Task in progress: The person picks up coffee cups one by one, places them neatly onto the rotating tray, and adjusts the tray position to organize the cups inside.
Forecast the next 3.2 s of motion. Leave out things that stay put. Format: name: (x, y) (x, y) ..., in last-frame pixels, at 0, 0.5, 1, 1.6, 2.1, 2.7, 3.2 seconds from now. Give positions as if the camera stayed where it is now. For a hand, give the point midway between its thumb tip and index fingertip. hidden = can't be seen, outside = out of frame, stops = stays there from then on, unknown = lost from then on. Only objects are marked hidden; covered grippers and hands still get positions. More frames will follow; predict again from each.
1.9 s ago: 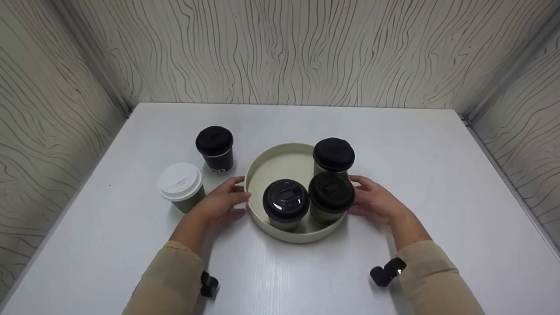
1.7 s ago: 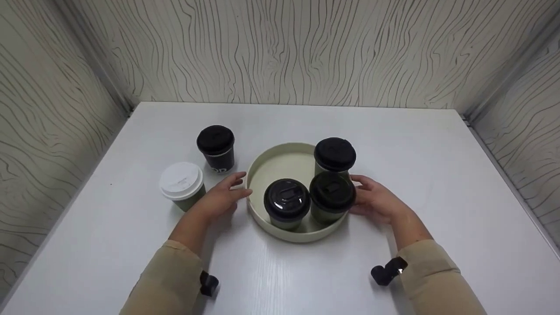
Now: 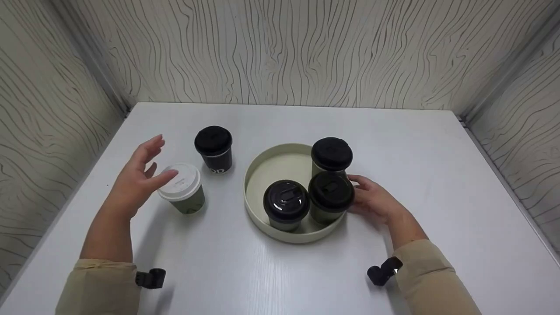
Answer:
left hand: (179, 161) (175, 175) (175, 186) (180, 192) (181, 193) (180, 191) (184, 185)

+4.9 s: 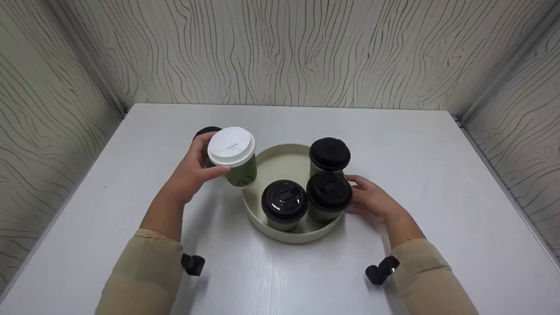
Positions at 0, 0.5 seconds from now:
green cup with white lid: (235, 156) (250, 161)
left hand: (232, 158) (249, 163)

